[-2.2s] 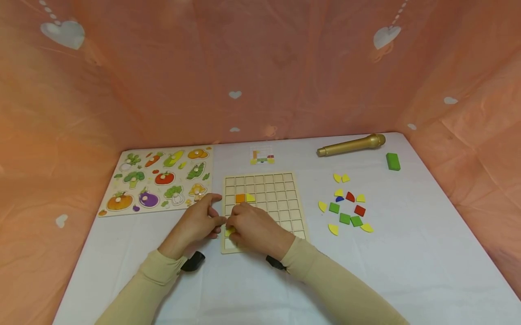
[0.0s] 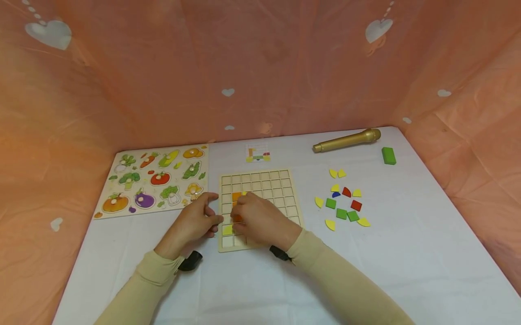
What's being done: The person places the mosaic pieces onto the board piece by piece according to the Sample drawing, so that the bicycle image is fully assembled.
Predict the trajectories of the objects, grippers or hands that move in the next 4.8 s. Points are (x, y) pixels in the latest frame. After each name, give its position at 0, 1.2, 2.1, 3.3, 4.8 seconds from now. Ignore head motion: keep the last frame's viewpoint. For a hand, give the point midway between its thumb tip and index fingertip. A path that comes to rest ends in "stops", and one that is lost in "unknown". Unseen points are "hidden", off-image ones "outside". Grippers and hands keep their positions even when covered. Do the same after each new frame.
yellow quarter-circle mosaic piece: (357, 193) hidden (360, 195) (339, 192) (237, 226)
right hand: (232, 225) (340, 198) (356, 198) (332, 195) (237, 231)

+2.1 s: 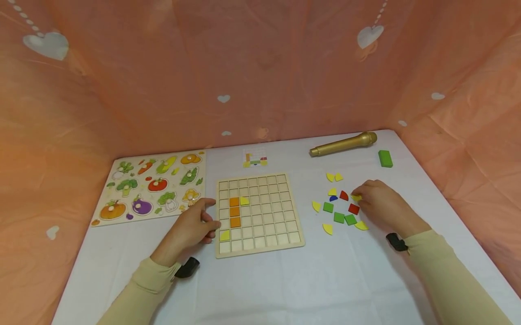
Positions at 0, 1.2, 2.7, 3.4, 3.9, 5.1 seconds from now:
yellow quarter-circle mosaic piece: (357, 198) (336, 195) (234, 231) stops
right hand: (353, 201) (329, 198) (235, 236) (234, 236) (235, 236) (304, 229)

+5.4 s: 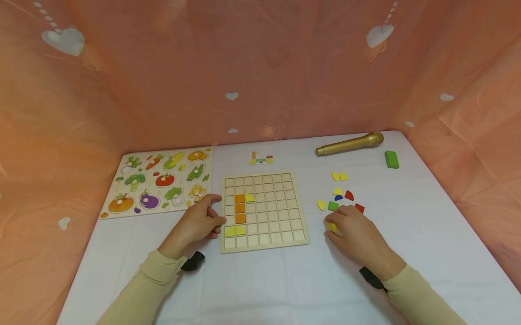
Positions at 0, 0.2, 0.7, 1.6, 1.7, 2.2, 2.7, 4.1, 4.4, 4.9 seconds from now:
yellow quarter-circle mosaic piece: (331, 227) (332, 226) (332, 227) (280, 223) (266, 226) (229, 239) stops
right hand: (325, 228) (327, 230) (330, 231) (277, 227) (263, 230) (230, 243) (229, 243) (229, 243) (229, 243) (261, 225)

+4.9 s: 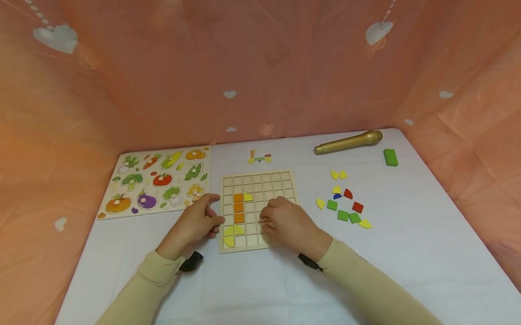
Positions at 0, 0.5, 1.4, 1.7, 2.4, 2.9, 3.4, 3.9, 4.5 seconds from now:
yellow quarter-circle mosaic piece: (366, 224) (366, 224) (366, 224) (366, 224) (363, 224) (362, 225) (308, 223) (249, 232) (239, 238)
right hand: (260, 224) (310, 206) (357, 219) (366, 229) (360, 229) (358, 230) (305, 226) (246, 236) (239, 240)

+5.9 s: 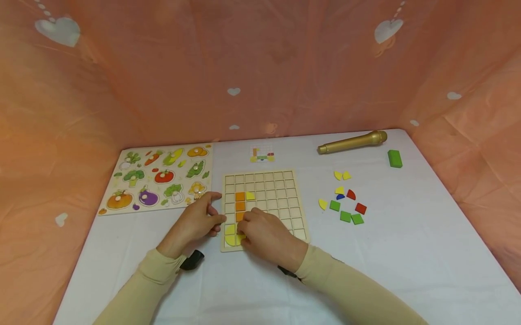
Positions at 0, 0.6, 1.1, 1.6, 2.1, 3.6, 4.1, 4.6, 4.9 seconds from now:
green square mosaic piece: (357, 218) (357, 218) (357, 219) (358, 220) (361, 221) (268, 220) (253, 226) stops
right hand: (241, 237) (265, 228) (329, 224) (353, 221) (357, 223) (266, 221) (251, 227) stops

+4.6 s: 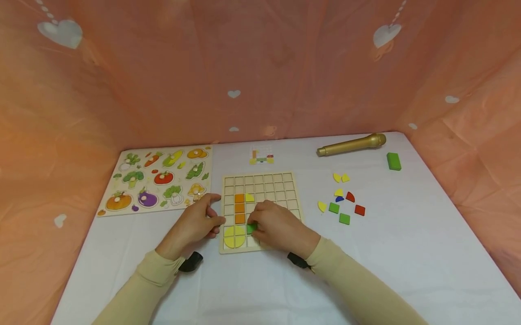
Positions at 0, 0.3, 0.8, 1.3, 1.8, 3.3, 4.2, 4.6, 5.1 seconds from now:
green square mosaic piece: (344, 218) (344, 218) (344, 218) (344, 218) hidden (334, 218) (269, 225) (264, 227) (263, 228)
right hand: (248, 231) (248, 231) (248, 230) (251, 230) (301, 222) (331, 221) (267, 226) (261, 229) (260, 229)

